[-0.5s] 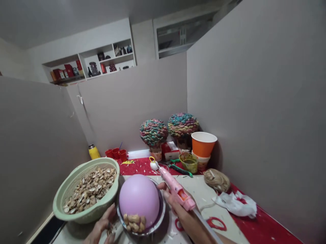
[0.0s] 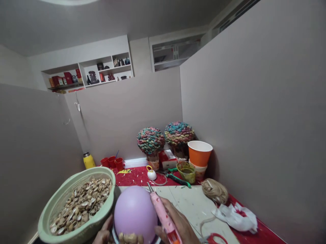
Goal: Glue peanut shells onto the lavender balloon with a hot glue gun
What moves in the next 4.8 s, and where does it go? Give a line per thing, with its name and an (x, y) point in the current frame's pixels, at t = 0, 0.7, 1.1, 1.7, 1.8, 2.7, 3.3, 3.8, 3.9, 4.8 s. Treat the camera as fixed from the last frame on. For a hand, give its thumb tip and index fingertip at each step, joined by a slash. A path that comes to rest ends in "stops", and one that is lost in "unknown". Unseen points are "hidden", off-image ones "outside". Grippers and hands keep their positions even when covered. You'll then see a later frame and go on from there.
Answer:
pink hot glue gun: (164, 217) (164, 205) (164, 200) (165, 199) (165, 199) (165, 198) (187, 211) (185, 232) (186, 233) (181, 228)
lavender balloon with glued shells: (135, 215) (138, 213) (139, 212) (139, 211) (140, 210) (142, 208) (139, 207) stops
peanut shell half: hidden hidden hidden hidden hidden (133, 223) (152, 227) (159, 238) (158, 238) (155, 232)
right hand: (159, 228)/(154, 200) (156, 212)/(155, 192) (155, 206)/(155, 197) (156, 204)/(160, 203) (156, 203)/(161, 204) (158, 204)/(159, 200) (163, 221)/(162, 219) (162, 234)/(163, 230) (163, 235)/(164, 231) (162, 235)/(162, 234)

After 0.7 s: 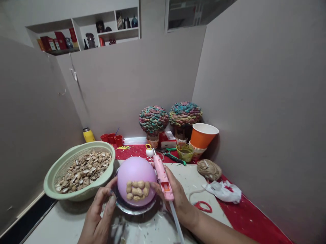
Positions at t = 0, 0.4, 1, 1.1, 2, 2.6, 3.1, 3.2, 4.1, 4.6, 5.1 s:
pink hot glue gun: (162, 176) (162, 172) (163, 171) (163, 171) (163, 170) (189, 183) (184, 200) (184, 200) (181, 196) (178, 197) (179, 199)
peanut shell half: hidden hidden hidden hidden (133, 189) (153, 194) (158, 202) (157, 202) (154, 198) (153, 197) (152, 194)
left hand: (113, 196)/(116, 194) (118, 189)/(120, 190) (132, 207)/(130, 210) (135, 200)/(133, 203) (135, 188)/(131, 181) (158, 195)/(147, 186) (161, 208)/(149, 197) (162, 210)/(149, 197) (155, 203)/(153, 198) (152, 204)/(154, 197) (154, 200)/(149, 190)
right hand: (153, 181)/(154, 165) (153, 176)/(153, 169) (154, 174)/(157, 174) (155, 174)/(158, 175) (156, 174)/(157, 171) (164, 190)/(162, 188) (161, 199)/(162, 196) (161, 200)/(163, 197) (161, 201)/(160, 200) (160, 199)/(160, 198) (158, 202)/(159, 197)

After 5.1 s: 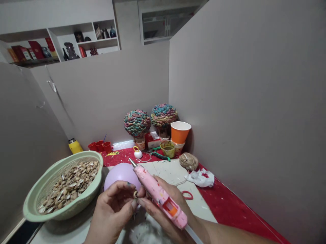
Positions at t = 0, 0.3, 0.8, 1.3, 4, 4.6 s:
pink hot glue gun: (158, 194) (158, 199) (158, 199) (164, 187) (159, 190) (159, 188)
peanut shell half: (135, 195) (137, 197) (137, 197) (136, 194) (137, 201) (137, 201)
left hand: (138, 200)/(134, 191) (138, 203)/(136, 196) (140, 204)/(137, 197) (136, 196)/(133, 190) (139, 203)/(134, 202) (136, 202)/(137, 205)
right hand: (141, 201)/(142, 196) (143, 201)/(145, 197) (141, 202)/(147, 200) (144, 191)/(145, 190) (137, 201)/(139, 196) (139, 201)/(140, 196)

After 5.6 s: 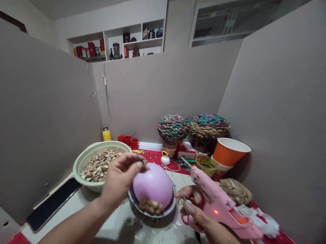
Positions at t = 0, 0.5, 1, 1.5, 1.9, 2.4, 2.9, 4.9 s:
pink hot glue gun: (219, 202) (208, 196) (209, 193) (212, 191) (204, 192) (195, 197) (196, 196) (204, 190)
peanut shell half: (181, 201) (179, 198) (179, 196) (181, 195) (177, 197) (177, 201) (179, 201) (189, 204)
left hand: (145, 162)/(142, 160) (118, 156)/(116, 154) (131, 168)/(128, 165) (182, 197)/(168, 191) (179, 200)/(170, 194) (182, 206)/(171, 197) (181, 207)/(170, 198) unknown
right hand: (184, 202)/(182, 193) (180, 194)/(179, 191) (186, 195)/(181, 192) (193, 194)/(182, 196) (185, 196)/(183, 198) (182, 201)/(185, 202) (187, 204)/(191, 206) (196, 206)/(197, 207)

